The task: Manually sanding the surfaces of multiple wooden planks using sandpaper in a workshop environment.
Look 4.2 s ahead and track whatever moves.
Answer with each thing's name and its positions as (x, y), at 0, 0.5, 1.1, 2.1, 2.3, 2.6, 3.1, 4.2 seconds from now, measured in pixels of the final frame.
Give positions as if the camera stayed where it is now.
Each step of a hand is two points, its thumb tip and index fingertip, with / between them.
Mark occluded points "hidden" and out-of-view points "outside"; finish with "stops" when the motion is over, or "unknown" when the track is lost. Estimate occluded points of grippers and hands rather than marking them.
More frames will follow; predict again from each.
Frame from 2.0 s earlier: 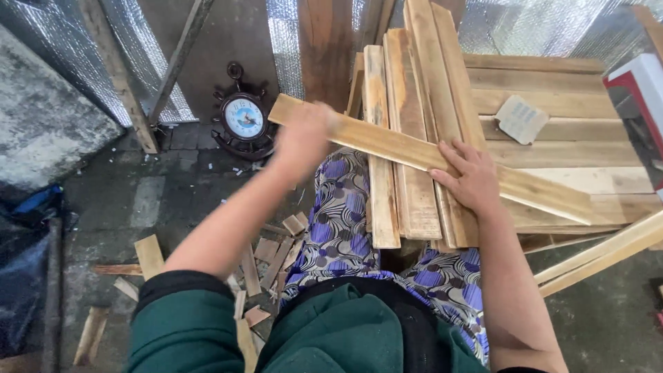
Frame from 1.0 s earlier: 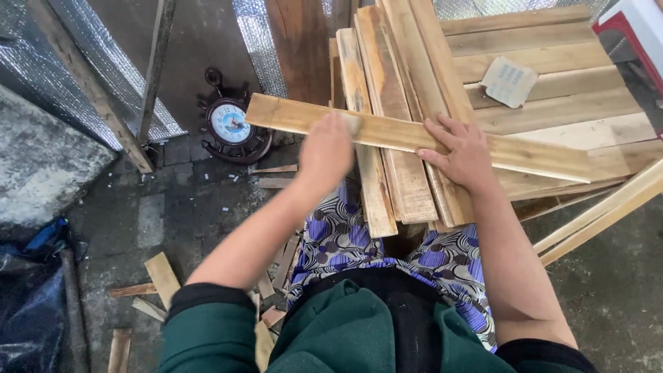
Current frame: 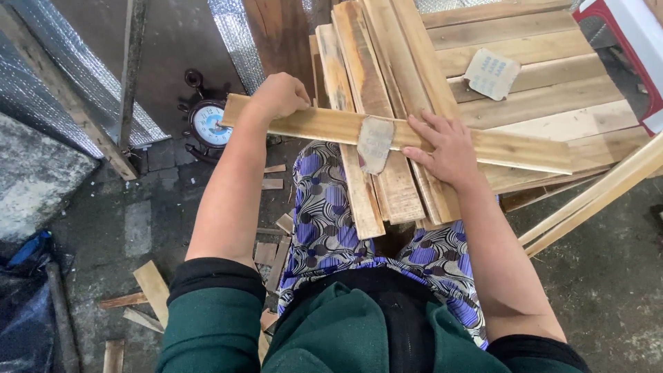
worn piece of sandpaper: (375, 143) (375, 143) (375, 143) (377, 127) (376, 126) (374, 127) (323, 122) (280, 104)
left hand: (306, 107)/(309, 103) (305, 101)/(306, 101) (305, 97)/(302, 110) (391, 151)/(391, 137) (388, 155)/(390, 133) (373, 159)/(387, 134) (318, 147)/(325, 125) (289, 120)/(293, 100)

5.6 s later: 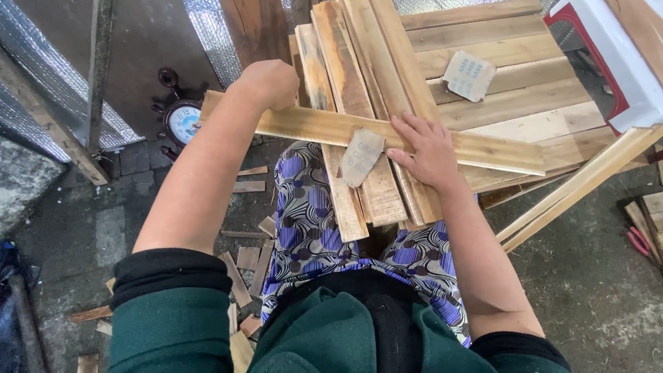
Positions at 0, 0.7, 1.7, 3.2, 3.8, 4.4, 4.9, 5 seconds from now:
worn piece of sandpaper: (360, 156) (360, 156) (360, 156) (360, 156) (370, 156) (370, 144) (382, 126) (365, 128)
left hand: (273, 93)/(276, 102) (289, 94)/(280, 96) (268, 97)/(272, 102) (268, 102)/(257, 109) (345, 192)/(365, 167) (368, 163)/(382, 145) (382, 148)/(393, 130) (360, 145)/(372, 129)
right hand: (387, 152)/(391, 118) (387, 154)/(391, 119) (387, 154)/(392, 119) (389, 156)/(390, 121) (388, 159)/(390, 121) (388, 162)/(396, 115) (386, 156)/(418, 115) (386, 157)/(419, 116)

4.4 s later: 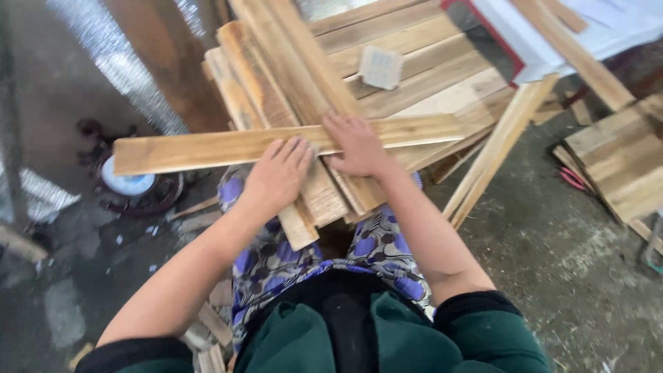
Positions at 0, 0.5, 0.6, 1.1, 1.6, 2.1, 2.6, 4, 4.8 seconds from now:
long light wooden plank: (300, 141) (301, 136) (305, 137) (309, 138) (314, 138) (312, 137) (315, 138) (305, 140) (323, 134)
worn piece of sandpaper: (300, 150) (309, 131) (292, 137) (238, 135) (166, 139) (278, 144) (142, 149) (182, 150) hidden
left hand: (303, 169)/(312, 149) (313, 151)/(321, 133) (292, 154)/(300, 136) (253, 146)/(250, 135) (188, 153)/(186, 137) (285, 157)/(286, 141) (167, 168)/(160, 144) (191, 176)/(189, 148) (186, 224)/(196, 191)
right hand: (325, 163)/(320, 118) (321, 158)/(341, 114) (321, 160)/(341, 115) (325, 159)/(342, 115) (324, 161)/(342, 118) (323, 161)/(343, 117) (323, 160)/(344, 118) (325, 165)/(338, 118) (382, 236)/(377, 229)

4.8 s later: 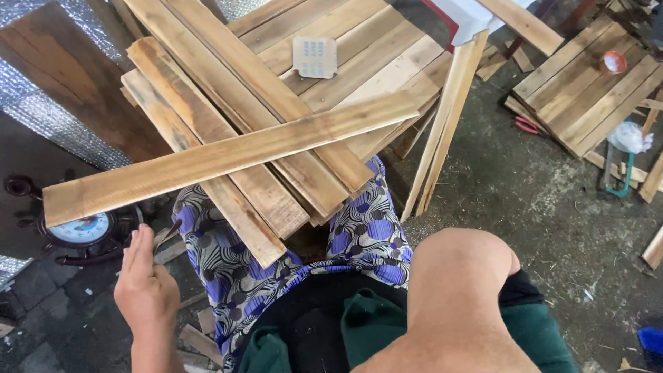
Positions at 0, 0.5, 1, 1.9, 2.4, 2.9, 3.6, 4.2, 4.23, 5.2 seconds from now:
worn piece of sandpaper: hidden hidden hidden (253, 119) (207, 166) (231, 155) (130, 195) (148, 189) (175, 180) (231, 144)
left hand: (144, 268)/(146, 230) (143, 275)/(141, 238) (128, 264)/(131, 226) (270, 139)/(270, 115) (214, 184)/(212, 161) (235, 171)/(235, 151) (154, 212)/(142, 190) (165, 205)/(155, 183) (189, 198)/(182, 176) (238, 158)/(237, 144)
right hand: (325, 259)/(322, 249) (336, 238)/(327, 223) (377, 148)/(381, 130) (372, 97)/(353, 92) (363, 105)/(347, 99) (362, 118)/(351, 99) (368, 111)/(366, 89) (366, 113)/(368, 89) (366, 113)/(368, 89) (365, 115)/(364, 95)

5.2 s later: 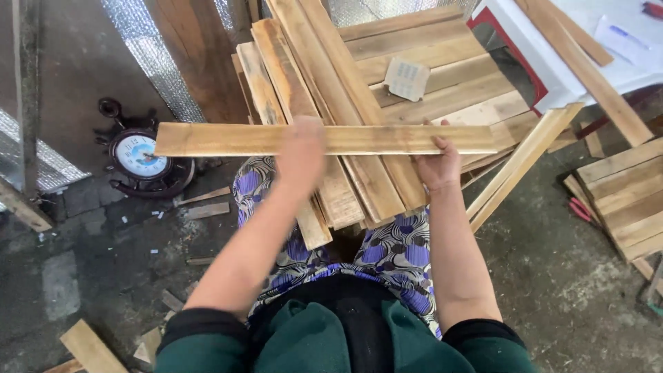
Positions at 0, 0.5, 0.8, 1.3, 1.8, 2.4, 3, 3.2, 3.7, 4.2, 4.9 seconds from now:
long light wooden plank: (331, 140) (342, 142) (340, 142) (346, 142) (329, 143) stops
worn piece of sandpaper: (307, 127) (194, 128) (237, 134) (187, 139) (334, 141) (353, 157) (353, 138) (365, 136) (356, 143) (329, 141) (339, 149)
left hand: (309, 141)/(313, 129) (205, 145)/(209, 126) (244, 151)/(248, 130) (204, 160)/(206, 138) (336, 158)/(341, 141) (272, 165)/(275, 121) (305, 139)/(318, 121) (304, 140)/(316, 121) stops
right hand: (436, 141)/(440, 123) (437, 142)/(437, 124) (436, 143)/(441, 124) (438, 141)/(435, 125) (435, 140)/(432, 126) (461, 149)/(503, 148) (329, 162)/(345, 132) (356, 149)/(364, 128) (359, 162)/(345, 143) (338, 153)/(325, 143) (351, 156)/(331, 141)

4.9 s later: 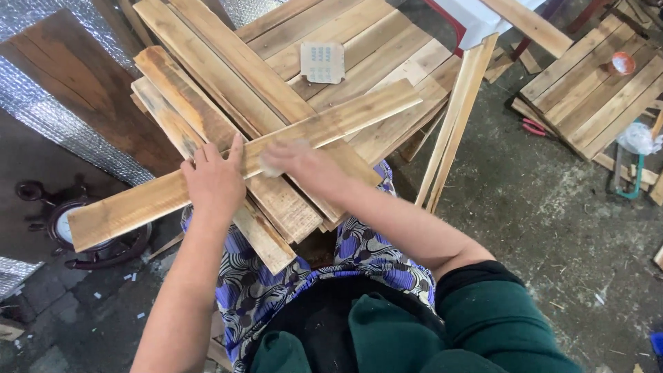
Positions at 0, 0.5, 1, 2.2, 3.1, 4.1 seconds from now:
long light wooden plank: (263, 153) (257, 155) (258, 156) (260, 155) (247, 153) (252, 167)
worn piece of sandpaper: (275, 162) (311, 137) (409, 101) (323, 125) (453, 97) (258, 163)
left hand: (233, 167)/(239, 139) (232, 165)/(240, 139) (236, 166)/(243, 141) (233, 164)/(241, 141) (226, 166)/(235, 146) (271, 187)/(240, 152)
right hand: (291, 162)/(265, 154) (318, 151)/(300, 134) (414, 109)/(398, 101) (341, 126)/(318, 124) (470, 109)/(449, 92) (263, 169)/(245, 163)

